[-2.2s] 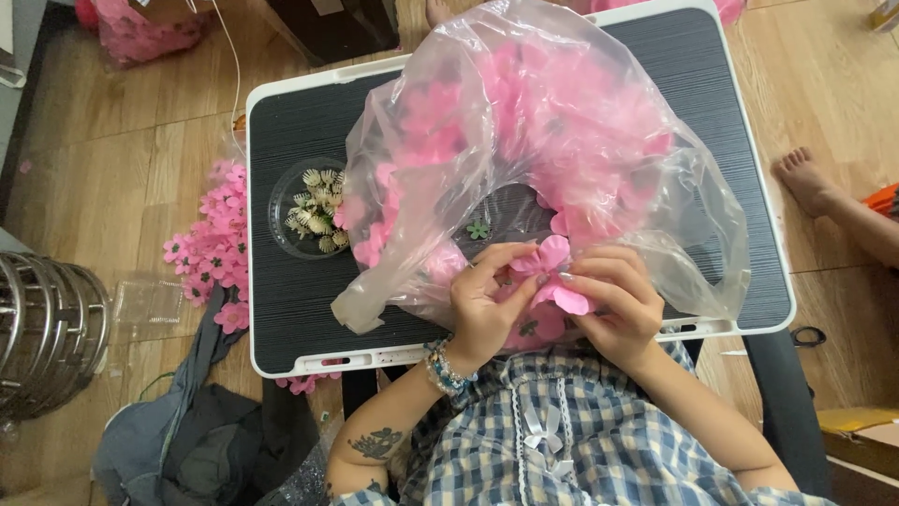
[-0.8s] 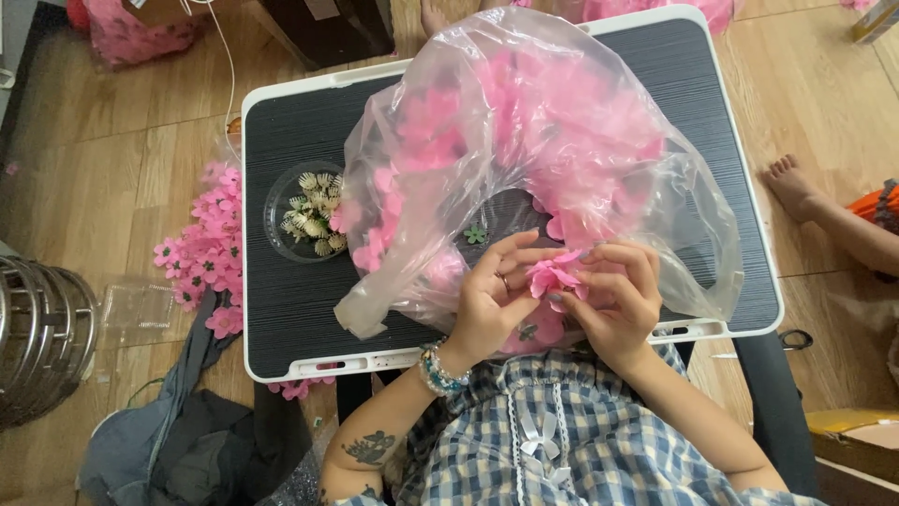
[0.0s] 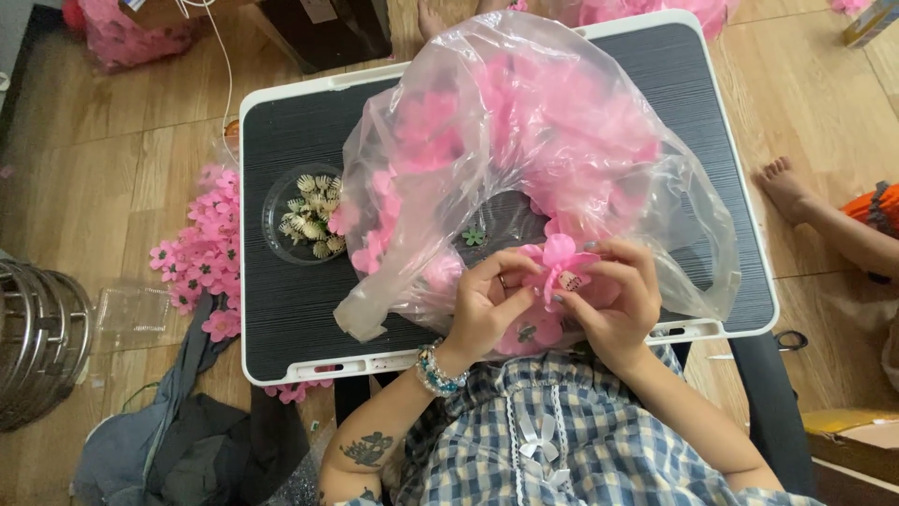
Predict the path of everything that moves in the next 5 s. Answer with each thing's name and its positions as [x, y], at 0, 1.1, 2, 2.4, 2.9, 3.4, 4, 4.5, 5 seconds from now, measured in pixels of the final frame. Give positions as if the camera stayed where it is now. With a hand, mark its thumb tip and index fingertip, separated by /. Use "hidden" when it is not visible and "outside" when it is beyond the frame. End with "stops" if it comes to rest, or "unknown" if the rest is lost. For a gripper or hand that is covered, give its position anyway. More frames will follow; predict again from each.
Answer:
pink fabric flower: [558, 267] [568, 268] [565, 259] [567, 272] [555, 270] [555, 277] [561, 278] [545, 274] [558, 288]
left hand: [541, 285]/[541, 267] [548, 297]/[537, 247] [520, 268]/[526, 249] [538, 284]/[542, 268] [545, 281]/[539, 257] [544, 285]/[548, 265] [550, 288]/[561, 285] [551, 300]/[536, 261] [559, 311]/[557, 273]
right hand: [549, 285]/[585, 267] [592, 271]/[571, 293] [592, 268]/[577, 274] [587, 287]/[576, 271] [568, 291]/[581, 273] [565, 288]/[568, 282] [558, 283]/[570, 282] [567, 304]/[570, 291] [605, 279]/[594, 271]

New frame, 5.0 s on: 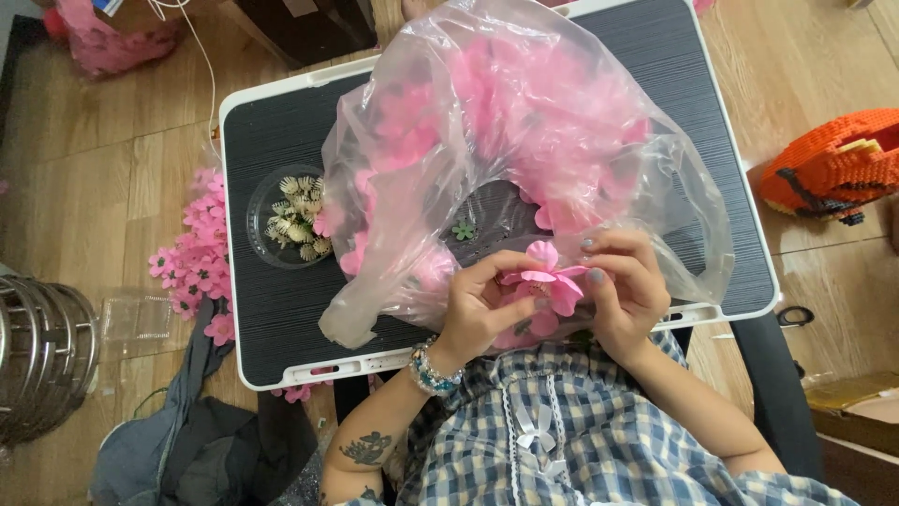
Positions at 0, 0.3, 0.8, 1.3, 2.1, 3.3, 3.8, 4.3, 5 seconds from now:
pink fabric flower: [545, 278] [547, 279] [551, 277] [545, 273] [541, 288] [532, 277] [532, 275] [528, 275] [460, 256]
left hand: [546, 302]/[543, 263] [545, 305]/[539, 267] [549, 303]/[545, 265] [538, 290]/[513, 225] [523, 262]/[524, 260] [529, 272]/[529, 252] [510, 263]/[504, 271] [529, 281]/[514, 252] [463, 277]/[438, 246]
right hand: [592, 267]/[582, 259] [593, 265]/[578, 268] [583, 271]/[571, 267] [575, 276]/[577, 281] [567, 280]/[569, 289] [568, 267]/[563, 265] [566, 265]/[562, 263] [558, 267]/[557, 264] [593, 261]/[586, 253]

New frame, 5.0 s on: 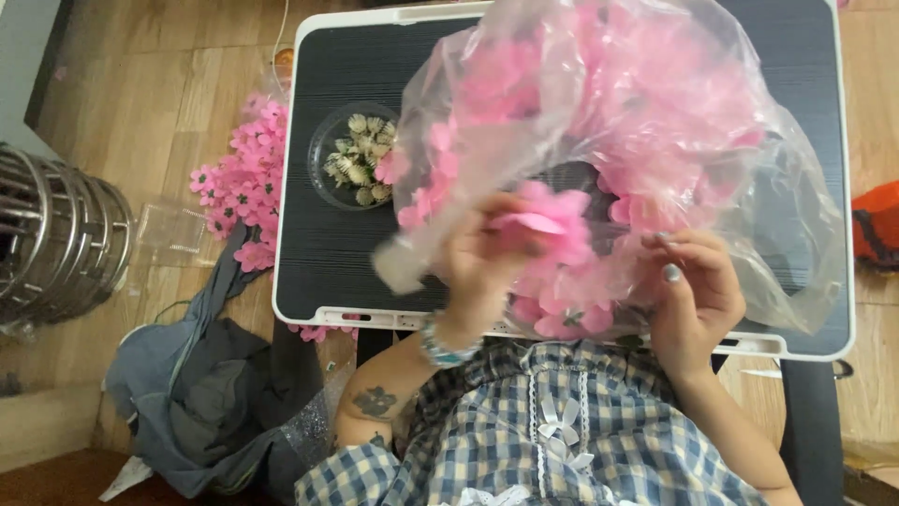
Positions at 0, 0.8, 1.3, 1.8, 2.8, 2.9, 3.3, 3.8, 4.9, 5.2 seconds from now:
pink fabric flower: [545, 225] [533, 287] [471, 340] [512, 312] [597, 327] [598, 329] [592, 330] [587, 327] [634, 323] [633, 328]
small green plastic calyx: hidden hidden hidden [637, 268] [633, 304] [634, 305] [634, 307] [640, 312] [634, 307] [630, 308]
left hand: [543, 247]/[525, 209] [556, 317]/[537, 272] [461, 369]/[453, 321] [495, 315]/[518, 305] [556, 310]/[571, 309] [555, 311]/[570, 310] [550, 313]/[564, 309] [545, 310]/[554, 303] [609, 311]/[611, 299] [611, 321]/[610, 308]
right hand: [675, 261]/[668, 252] [553, 263]/[545, 254] [561, 255]/[550, 246] [638, 275]/[646, 263] [648, 312]/[635, 298] [650, 313]/[639, 299] [653, 316]/[640, 305] [659, 319]/[645, 308] [676, 337]/[640, 302] [651, 352]/[644, 310]

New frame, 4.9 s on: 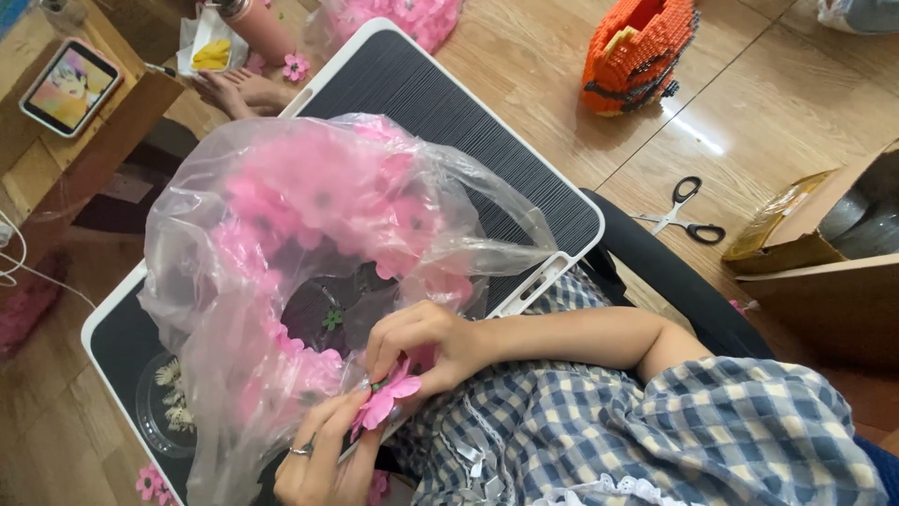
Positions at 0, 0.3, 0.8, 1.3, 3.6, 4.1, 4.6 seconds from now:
pink fabric flower: [386, 398] [389, 402] [388, 395] [388, 397] outside outside outside
left hand: [377, 396]/[365, 391] [381, 404]/[367, 399] [387, 402]/[366, 403] [388, 398]/[368, 402] outside [226, 500]/outside outside
right hand: [395, 398]/[375, 381] [398, 419]/[381, 385] [395, 428]/[379, 383] [392, 411]/[380, 381] unknown

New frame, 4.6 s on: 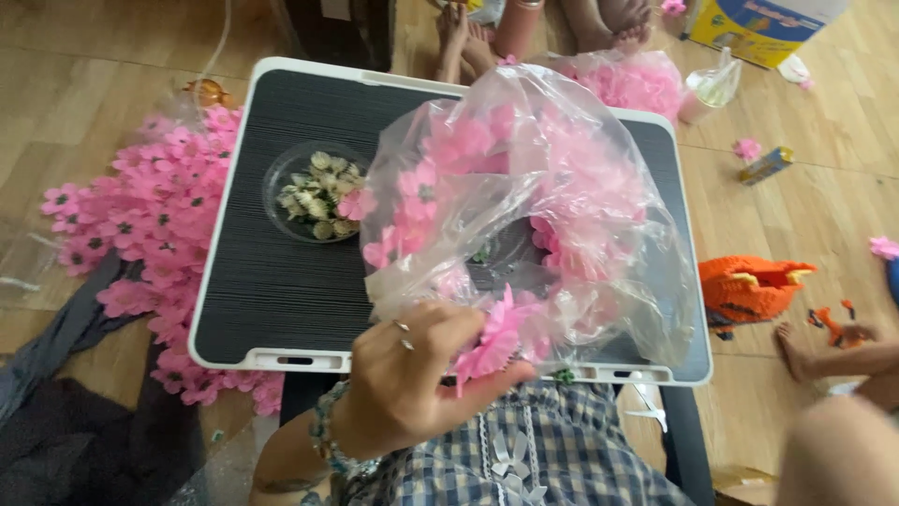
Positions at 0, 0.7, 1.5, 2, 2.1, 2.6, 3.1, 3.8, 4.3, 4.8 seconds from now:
pink fabric flower: [493, 339] [590, 421] [605, 444] [611, 448] [607, 450] [606, 438] [598, 399] [597, 365] [589, 371] [580, 377]
left hand: [532, 375]/[485, 327] [615, 499]/[583, 404] [566, 453]/[590, 440] [589, 447]/[603, 446] [582, 451]/[596, 449] [576, 440]/[592, 440] [589, 392]/[590, 390] [584, 405]/[593, 350] [571, 367]/[578, 361] [569, 368]/[575, 365]
right hand: [682, 487]/[733, 480] [604, 449]/[597, 421] [645, 468]/[634, 439] [644, 462]/[620, 440] [645, 461]/[619, 441] [644, 450]/[629, 439] [605, 408]/[598, 414] [585, 392]/[611, 374] [586, 402]/[594, 382] [573, 413]/[589, 387]

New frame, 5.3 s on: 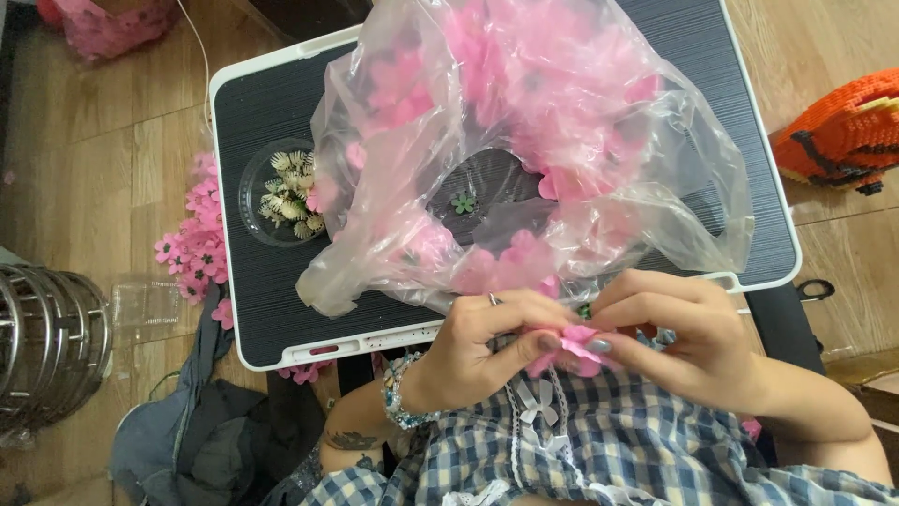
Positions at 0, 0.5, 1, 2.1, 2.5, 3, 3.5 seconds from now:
pink fabric flower: [567, 349] [571, 343] [564, 360] [558, 337] [559, 329] [558, 327] [566, 329]
left hand: [554, 344]/[573, 322] [553, 335]/[553, 327] [540, 337]/[539, 333] [520, 332]/[505, 334] [533, 338]/[530, 322] [540, 334]/[553, 318] [548, 335]/[549, 319]
right hand: [598, 342]/[592, 328] [590, 334]/[585, 324] [600, 337]/[595, 325] [607, 331]/[593, 324] [597, 336]/[584, 326] [609, 329]/[601, 298] [607, 320]/[611, 319]

